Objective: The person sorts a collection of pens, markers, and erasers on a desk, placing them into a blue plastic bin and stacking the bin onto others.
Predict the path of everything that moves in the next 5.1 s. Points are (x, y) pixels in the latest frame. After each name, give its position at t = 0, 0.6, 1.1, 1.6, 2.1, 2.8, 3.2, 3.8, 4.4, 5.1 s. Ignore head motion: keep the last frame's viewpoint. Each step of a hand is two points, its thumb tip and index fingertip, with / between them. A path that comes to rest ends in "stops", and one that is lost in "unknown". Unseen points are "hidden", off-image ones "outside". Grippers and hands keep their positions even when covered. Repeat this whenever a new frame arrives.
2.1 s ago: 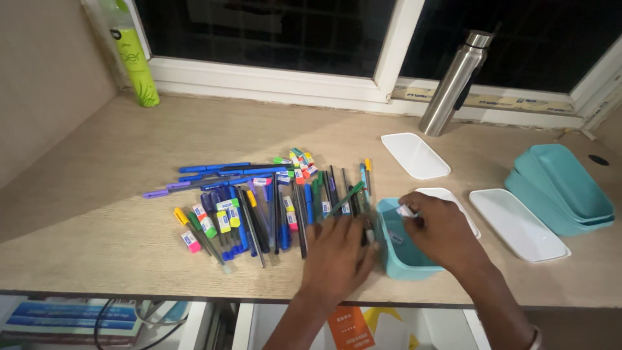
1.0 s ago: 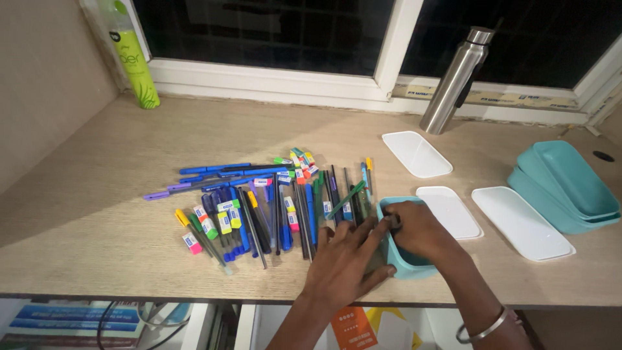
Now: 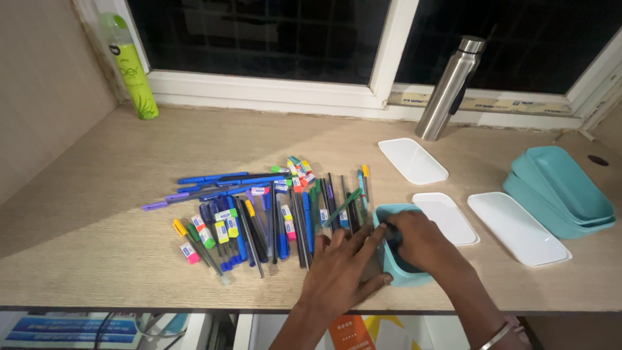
small teal plastic bin: (404, 247) (411, 245) (411, 245) (411, 245) (411, 245) (411, 245) (410, 249) (422, 233) stops
blue eraser in white sleeve: (325, 216) (325, 216) (323, 220) (321, 223) (343, 222) (405, 233) (396, 239) hidden hidden hidden
blue eraser in white sleeve: (344, 218) (344, 218) (344, 218) (344, 218) (344, 218) (344, 218) (344, 218) (344, 218) (341, 217) (344, 205)
left hand: (389, 280)/(380, 226) (375, 281)/(367, 234) (368, 273)/(365, 252) (368, 269)/(362, 257) (365, 263)/(360, 250) (375, 238)/(367, 235) (382, 238)/(374, 239) (388, 261)/(376, 265) (390, 255)/(378, 260) (388, 254)/(376, 260)
right hand: (402, 243)/(390, 222) (403, 232)/(390, 215) (328, 231)/(322, 212) (326, 232)/(315, 214) (344, 233)/(336, 214) (411, 242)/(399, 227) (406, 242)/(397, 232) (363, 221)/(354, 207) (348, 221)/(339, 210) (351, 219)/(339, 198)

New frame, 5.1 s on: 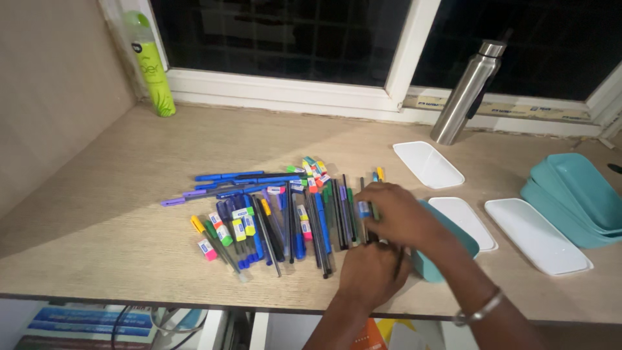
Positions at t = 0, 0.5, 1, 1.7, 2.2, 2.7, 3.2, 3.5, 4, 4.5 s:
small teal plastic bin: (442, 240) (432, 243) (431, 242) (428, 250) (426, 253) (436, 250) stops
blue eraser in white sleeve: (363, 208) (431, 232) hidden hidden hidden hidden (417, 239) stops
left hand: (407, 258)/(394, 265) (406, 258)/(405, 225) (409, 259)/(408, 231) (402, 264)/(402, 231) (401, 261)/(398, 231) (393, 252)/(380, 232) (386, 243)/(380, 232) (385, 245)/(378, 237) (384, 244)/(377, 239) (386, 253)/(381, 236)
right hand: (370, 222)/(358, 201) (431, 238)/(420, 223) (423, 238)/(416, 227) (421, 240)/(417, 234) (417, 242)/(413, 232) (368, 227)/(361, 215) (315, 242)/(309, 226) (310, 242)/(305, 229) (310, 240)/(298, 220) (308, 245)/(303, 222)

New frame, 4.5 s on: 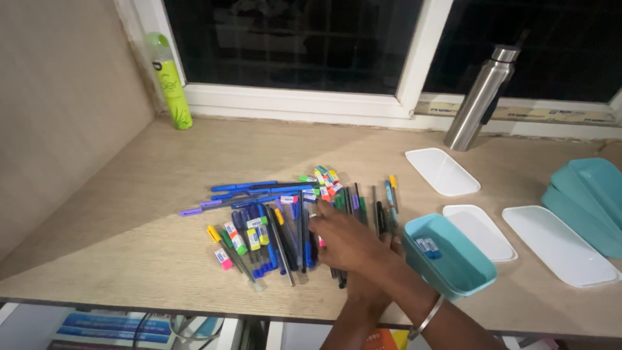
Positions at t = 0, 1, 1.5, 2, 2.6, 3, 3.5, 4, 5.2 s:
pink eraser in white sleeve: (321, 239) (433, 246) (427, 246) (427, 246) (434, 253) (448, 271) stops
yellow eraser in white sleeve: (316, 221) (316, 221) (316, 221) (316, 221) (316, 221) (316, 221) (316, 221) (316, 221) (335, 219)
left hand: (401, 260)/(395, 243) (399, 241)/(395, 250) (398, 239)/(397, 251) (398, 239)/(396, 251) (400, 241)/(395, 250) (399, 241)/(395, 250) (401, 260)/(393, 235) (398, 256)/(395, 249) (402, 261)/(395, 247)
right hand: (322, 252)/(316, 229) (434, 254)/(429, 240) (429, 255)/(417, 233) (427, 255)/(415, 234) (434, 257)/(424, 241) (430, 246)/(425, 232) (334, 239)/(330, 224) (336, 222)/(333, 212) (333, 236)/(329, 218)

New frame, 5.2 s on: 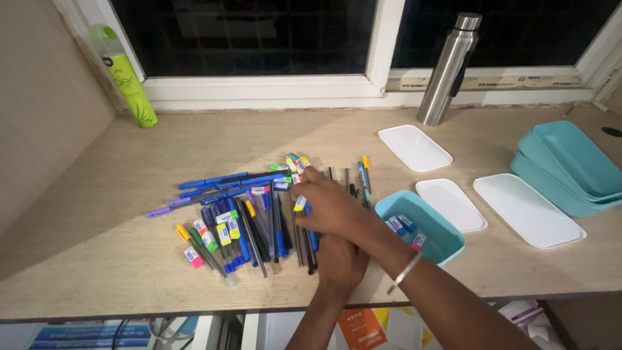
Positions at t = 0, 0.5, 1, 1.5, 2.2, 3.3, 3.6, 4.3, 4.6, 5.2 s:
small teal plastic bin: (420, 229) (416, 235) (413, 231) (408, 236) (409, 239) (410, 237) (410, 237) (410, 237) (410, 237) (404, 241)
yellow eraser in white sleeve: (300, 203) (400, 193) (391, 219) (387, 225) (390, 226) (406, 245) (406, 245) (406, 245) (406, 245) hidden
yellow eraser in white sleeve: (233, 229) (233, 229) (233, 229) (233, 229) (233, 229) (233, 229) (232, 231) (229, 236) (254, 221) (391, 215)
left hand: (370, 239)/(362, 226) (379, 229)/(375, 199) (380, 227)/(375, 209) (377, 224)/(374, 214) (378, 227)/(374, 216) (342, 221)/(335, 215) (339, 219)/(332, 223) (339, 221)/(333, 225) (340, 221)/(329, 215) (377, 235)/(365, 205)
right hand: (299, 220)/(294, 203) (391, 208)/(392, 190) (394, 231)/(399, 220) (400, 239)/(397, 230) (405, 240)/(398, 229) (229, 237)/(223, 222) (225, 245)/(209, 230) (228, 249)/(217, 228) (252, 234)/(240, 209) (388, 229)/(382, 203)

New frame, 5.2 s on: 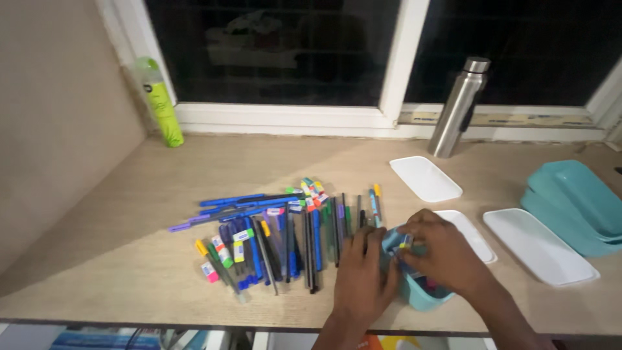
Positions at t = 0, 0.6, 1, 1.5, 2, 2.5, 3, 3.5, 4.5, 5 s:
yellow eraser in white sleeve: (405, 242) (411, 260) (408, 261) (409, 260) (408, 265) (407, 272) (407, 272) (407, 272) hidden hidden
yellow eraser in white sleeve: (238, 252) (238, 252) (238, 252) (238, 252) (238, 252) hidden hidden hidden (381, 234) (405, 248)
left hand: (392, 261)/(381, 231) (398, 262)/(387, 236) (397, 262)/(386, 237) (397, 261)/(385, 237) (394, 261)/(383, 237) (273, 235)/(267, 224) (221, 273)/(204, 257) (228, 279)/(214, 259) (375, 260)/(364, 234) (400, 260)/(381, 231)
right hand: (403, 256)/(397, 230) (408, 264)/(408, 254) (407, 265)/(409, 253) (410, 263)/(415, 261) (403, 259)/(409, 259) (309, 255)/(307, 241) (239, 270)/(227, 253) (237, 272)/(227, 253) (379, 245)/(378, 228) (409, 255)/(407, 239)

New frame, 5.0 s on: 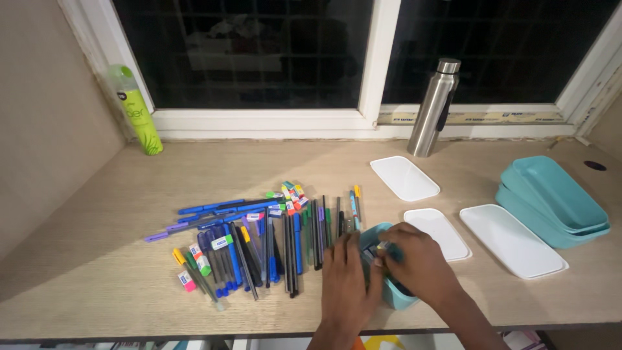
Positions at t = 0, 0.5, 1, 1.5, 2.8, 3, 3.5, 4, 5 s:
yellow eraser in white sleeve: (382, 248) (382, 254) (385, 258) (405, 262) hidden hidden hidden hidden hidden
left hand: (375, 261)/(356, 233) (376, 262)/(358, 234) (377, 263)/(358, 233) (376, 263)/(358, 233) (376, 263)/(357, 234) (375, 263)/(356, 233) (375, 265)/(357, 235) (375, 265)/(356, 235) (342, 256)/(331, 245)
right hand: (385, 255)/(382, 239) (382, 261)/(383, 248) (387, 266)/(383, 253) (406, 273)/(393, 254) (402, 275)/(381, 263) (398, 274)/(381, 260) (393, 269)/(385, 262) (391, 269)/(387, 263) (358, 246)/(354, 241)

